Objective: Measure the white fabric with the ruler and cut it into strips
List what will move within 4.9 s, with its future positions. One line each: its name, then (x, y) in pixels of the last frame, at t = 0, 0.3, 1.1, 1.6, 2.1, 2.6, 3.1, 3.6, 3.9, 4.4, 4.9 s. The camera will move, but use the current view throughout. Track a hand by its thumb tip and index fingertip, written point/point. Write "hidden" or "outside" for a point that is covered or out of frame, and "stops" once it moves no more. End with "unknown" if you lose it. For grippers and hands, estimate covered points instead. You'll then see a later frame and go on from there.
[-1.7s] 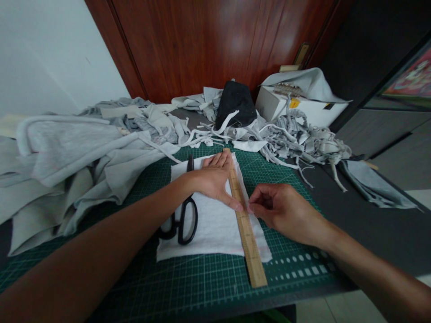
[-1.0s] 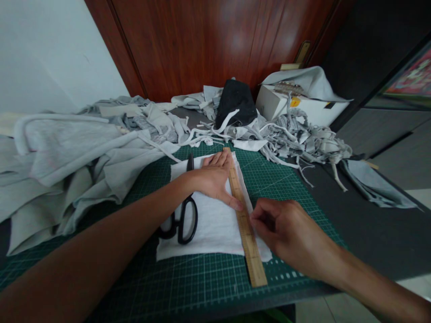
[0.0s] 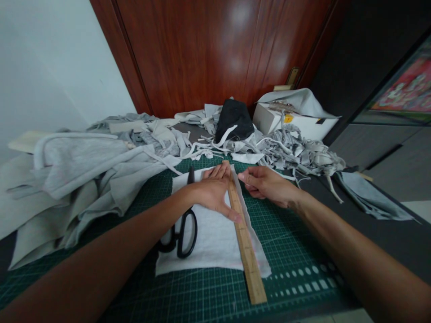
wooden ruler: (239, 221) (242, 224) (256, 184) (277, 183) stops
white fabric piece: (210, 224) (210, 224) (210, 224) (217, 222) (207, 230) (187, 250) (188, 244) (195, 237) (198, 234) (199, 233) (201, 230)
black scissors: (183, 220) (183, 220) (183, 220) (183, 235) (172, 226) (199, 197) (183, 197) stops
left hand: (241, 225)/(232, 168) (238, 223)/(232, 167) (203, 198)/(207, 185) (198, 199)/(201, 180) (189, 202)/(201, 179) (188, 204)/(207, 199) (188, 210)/(203, 206) (194, 206)/(207, 203) (194, 206)/(207, 202) (194, 205)/(206, 203) (198, 211)/(213, 204)
right hand: (235, 176)/(247, 182) (230, 204)/(242, 205) (257, 187)/(260, 190) (260, 195)/(247, 189) (251, 222)/(251, 226) (226, 265)/(229, 264) (208, 197)/(216, 190) (210, 188)/(226, 182) (222, 190)/(235, 176) (231, 197)/(243, 189) (225, 189)/(240, 184)

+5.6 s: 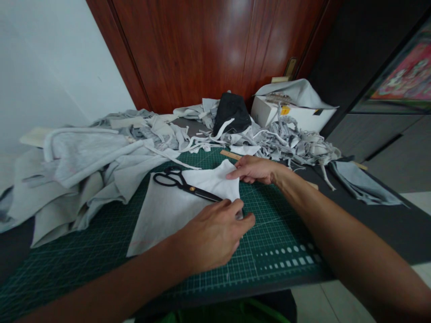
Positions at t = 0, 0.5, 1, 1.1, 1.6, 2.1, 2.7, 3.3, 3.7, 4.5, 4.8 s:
wooden ruler: (232, 155) (232, 155) (232, 155) (232, 155) (232, 155) (264, 169) (266, 180) (226, 208) (222, 209) (223, 212) (224, 207)
white fabric piece: (187, 209) (187, 209) (187, 208) (187, 208) (192, 209) (193, 209) (195, 217) stops
black scissors: (186, 187) (186, 187) (186, 187) (186, 187) (186, 187) (186, 187) (183, 185) (176, 189) (166, 195) (168, 201) (168, 201)
left hand: (236, 233)/(248, 227) (240, 228)/(245, 232) (250, 234)/(250, 234) (253, 232)/(251, 233) (236, 206)/(235, 197) (235, 208)/(237, 186) (228, 203)/(227, 198) (216, 207)/(204, 217) (212, 199)/(217, 191) (227, 201)/(232, 183) (223, 219)/(234, 182)
right hand: (224, 180)/(237, 177) (221, 180)/(238, 171) (224, 177)/(235, 172) (225, 175)/(236, 172) (226, 175)/(238, 175) (257, 169)/(271, 171) (245, 167)/(255, 171) (216, 187)/(223, 196) (212, 189)/(221, 195) (236, 169)/(237, 175) (230, 174)/(232, 170)

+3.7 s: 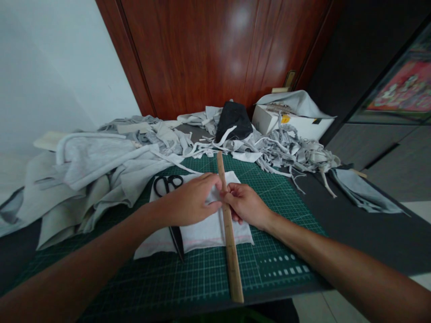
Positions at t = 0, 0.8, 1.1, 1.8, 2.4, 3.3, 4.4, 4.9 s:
left hand: (216, 204)/(221, 196) (230, 207)/(235, 188) (226, 224)/(236, 188) (234, 229)/(236, 189) stops
right hand: (216, 194)/(224, 200) (239, 175)/(240, 181) (233, 179)/(234, 176) (235, 174)/(233, 175) (231, 176)/(233, 180) (232, 178)/(233, 172) (238, 175)/(234, 173) (235, 179)/(233, 177)

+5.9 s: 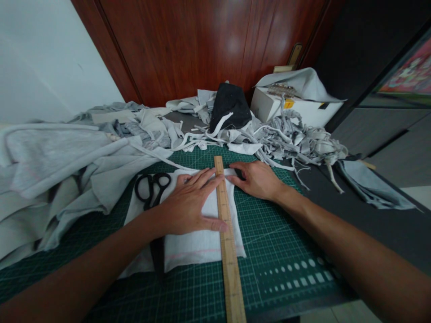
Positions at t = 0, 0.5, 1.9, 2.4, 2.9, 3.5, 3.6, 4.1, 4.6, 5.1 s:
left hand: (228, 230)/(224, 178) (225, 230)/(220, 178) (224, 235)/(233, 191) (208, 178)/(215, 182) (204, 180)/(216, 181) (210, 183)/(222, 184) (209, 186)/(221, 185) (215, 193)/(227, 187) (216, 193)/(231, 183) (216, 193)/(229, 182)
right hand: (228, 176)/(230, 170) (226, 179)/(224, 183) (227, 197)/(225, 172) stops

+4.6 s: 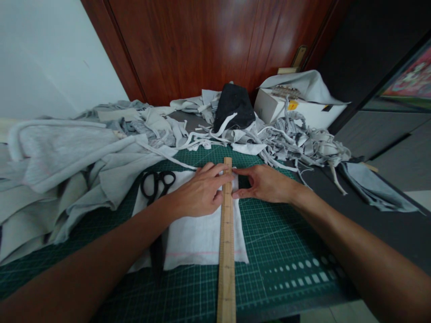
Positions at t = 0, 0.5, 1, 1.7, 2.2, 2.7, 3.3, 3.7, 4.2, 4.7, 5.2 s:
wooden ruler: (227, 226) (229, 225) (231, 224) (232, 225) (232, 226) (232, 226) (233, 225) (233, 225) (234, 226) (238, 227) (243, 227)
left hand: (221, 192)/(235, 181) (221, 191)/(234, 181) (221, 190)/(235, 180) (222, 190)/(233, 181) (234, 200)/(234, 182) (235, 205)/(233, 181) (233, 220)/(235, 179) (233, 220)/(236, 181) (234, 222)/(234, 182) (237, 222)/(235, 182) (242, 221)/(238, 179)
right hand: (230, 196)/(228, 172) (231, 195)/(230, 172) (231, 194)/(231, 171) (232, 193)/(232, 171) (235, 183)/(239, 171) (232, 195)/(242, 206) (238, 197)/(241, 203) (234, 202)/(234, 188) (233, 213)/(242, 215) (243, 212)/(249, 222) (249, 211)/(258, 219)

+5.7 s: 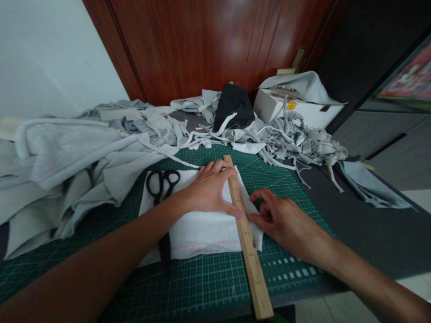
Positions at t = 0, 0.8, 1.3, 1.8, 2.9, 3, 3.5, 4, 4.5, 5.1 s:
right hand: (251, 215)/(250, 206) (254, 187)/(249, 181) (238, 171)/(237, 173) (237, 174)/(237, 172) (236, 169)/(236, 169) (236, 169)/(236, 169) (238, 166)/(236, 168) (236, 168)/(232, 167) (236, 169)/(233, 170) (235, 170)/(239, 175)

